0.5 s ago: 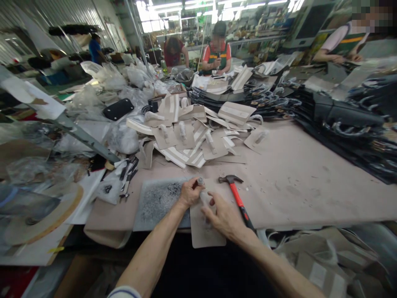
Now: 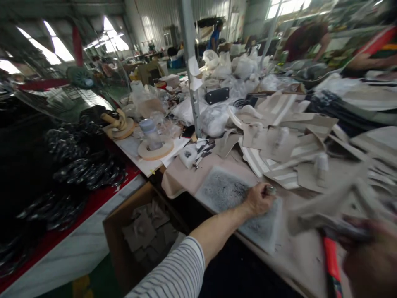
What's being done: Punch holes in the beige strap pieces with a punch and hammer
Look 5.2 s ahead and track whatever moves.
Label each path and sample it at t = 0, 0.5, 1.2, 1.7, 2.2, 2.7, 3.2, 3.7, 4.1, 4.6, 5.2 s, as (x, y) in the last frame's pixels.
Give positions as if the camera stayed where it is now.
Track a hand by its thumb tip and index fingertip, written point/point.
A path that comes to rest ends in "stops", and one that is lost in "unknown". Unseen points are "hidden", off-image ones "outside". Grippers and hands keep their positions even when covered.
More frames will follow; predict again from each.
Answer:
red and black claw hammer: (333, 269) (333, 269) (333, 269) (333, 269) (333, 269) (333, 269) (333, 269) (333, 269) (329, 276) (356, 278) outside
metal hole punch: (270, 191) (265, 189) (257, 186) (258, 186) (259, 186) (260, 185) (261, 184) (268, 191) (270, 192) (273, 197) (273, 198)
beige panel with strap handle: outside outside outside outside (391, 194) (354, 236) (264, 232) (266, 234) stops

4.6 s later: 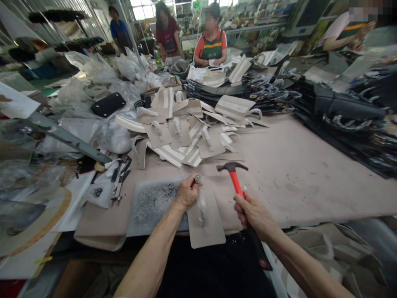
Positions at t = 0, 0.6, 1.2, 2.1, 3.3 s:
red and black claw hammer: (246, 210) (246, 196) (243, 207) (243, 207) (244, 204)
right hand: (235, 196)/(238, 202) (237, 185)/(240, 190) (226, 201)/(220, 190) (197, 201)/(200, 194) (234, 195)/(237, 202)

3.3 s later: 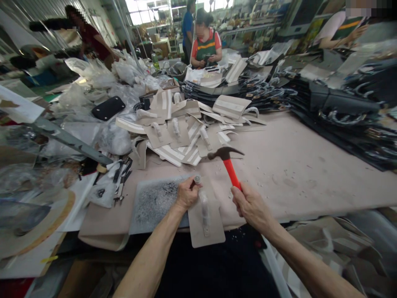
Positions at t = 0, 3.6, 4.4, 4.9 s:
metal hole punch: (195, 181) (188, 176) (181, 176) (186, 175)
beige panel with strap handle: (208, 140) (208, 140) (209, 170) (201, 211)
left hand: (200, 185)/(201, 183) (192, 177)/(191, 177) (187, 176)/(186, 176) (193, 176)/(191, 175)
right hand: (232, 190)/(235, 197) (192, 163)/(192, 165) (209, 162)/(211, 151) (200, 212)/(200, 194)

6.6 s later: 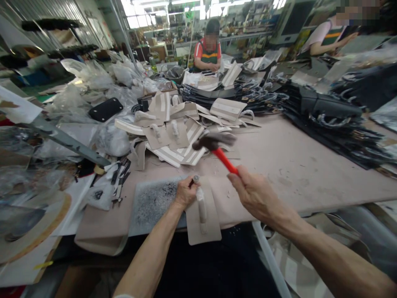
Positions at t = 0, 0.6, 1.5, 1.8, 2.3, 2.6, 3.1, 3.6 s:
red and black claw hammer: (243, 182) (238, 201) (239, 201) (239, 201) (239, 201) (236, 200) (239, 210) (240, 173)
metal hole punch: (195, 180) (195, 181) (170, 168) (185, 174) (189, 177) (189, 177) (191, 179) (192, 180)
left hand: (197, 185)/(199, 183) (198, 185)/(199, 183) (178, 168)/(177, 167) (192, 177)/(190, 175) (195, 179)/(194, 178) (195, 180)/(194, 178) (196, 183)/(196, 182) (196, 184)/(197, 183)
right hand: (229, 178)/(233, 185) (231, 194)/(233, 197) (206, 201)/(207, 197) (197, 198)/(200, 197) (192, 197)/(196, 193) (223, 192)/(228, 187) (227, 195)/(229, 198) (225, 170)/(230, 175)

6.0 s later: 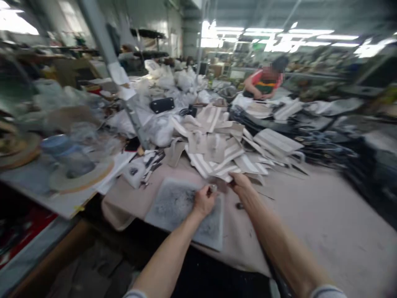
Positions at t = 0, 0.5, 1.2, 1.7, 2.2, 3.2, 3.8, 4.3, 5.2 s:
red and black claw hammer: (270, 245) (270, 245) (270, 245) (268, 243) (278, 260) (274, 236) (279, 249) (279, 249) (273, 243)
metal hole punch: (211, 190) (203, 182) (217, 190) (218, 193) (220, 198) (219, 199) (216, 190) (218, 182) (220, 191)
beige panel with strap handle: (225, 172) (224, 232) (215, 234) (216, 235) (216, 235) (216, 235) (220, 234) stops
left hand: (219, 193)/(218, 190) (211, 184)/(208, 184) (223, 197)/(220, 192) (224, 199)/(222, 195) (223, 203)/(224, 202) (222, 204)/(223, 203) (222, 197)/(220, 195) (227, 186)/(222, 185) (226, 197)/(224, 195)
right hand: (226, 167)/(226, 166) (236, 227)/(232, 210) (231, 224)/(222, 208) (260, 231)/(260, 221) (266, 228)/(263, 235) (262, 223)/(263, 232) (220, 231)/(217, 231) (223, 216)/(228, 210) (257, 227)/(263, 222)

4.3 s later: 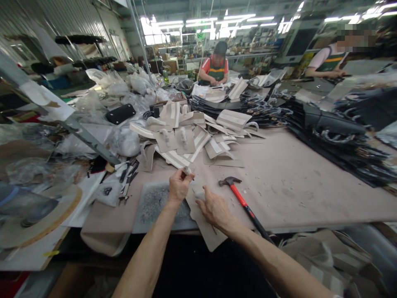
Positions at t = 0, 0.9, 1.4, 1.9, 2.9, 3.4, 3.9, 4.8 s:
red and black claw hammer: (245, 206) (241, 204) (243, 212) (232, 193) (243, 202) stops
metal hole punch: (186, 172) (194, 179) (195, 179) (197, 183) (198, 183) (187, 177) (183, 178) (177, 178)
beige panel with strap handle: (207, 215) (207, 216) (207, 216) (207, 216) (207, 216) (212, 184) hidden hidden
beige panel with strap handle: (216, 147) (216, 147) (216, 147) (216, 147) (216, 147) (216, 147) (216, 147) (204, 189)
left hand: (193, 173)/(191, 173) (200, 182)/(198, 181) (201, 183)/(199, 181) (202, 186)/(201, 185) (203, 186)/(202, 185) (193, 178)/(192, 177) unknown
right hand: (200, 199)/(203, 192) (230, 196)/(234, 190) (236, 205)/(239, 207) (225, 189)/(229, 194) (224, 200)/(219, 189) (229, 181)/(223, 180) unknown

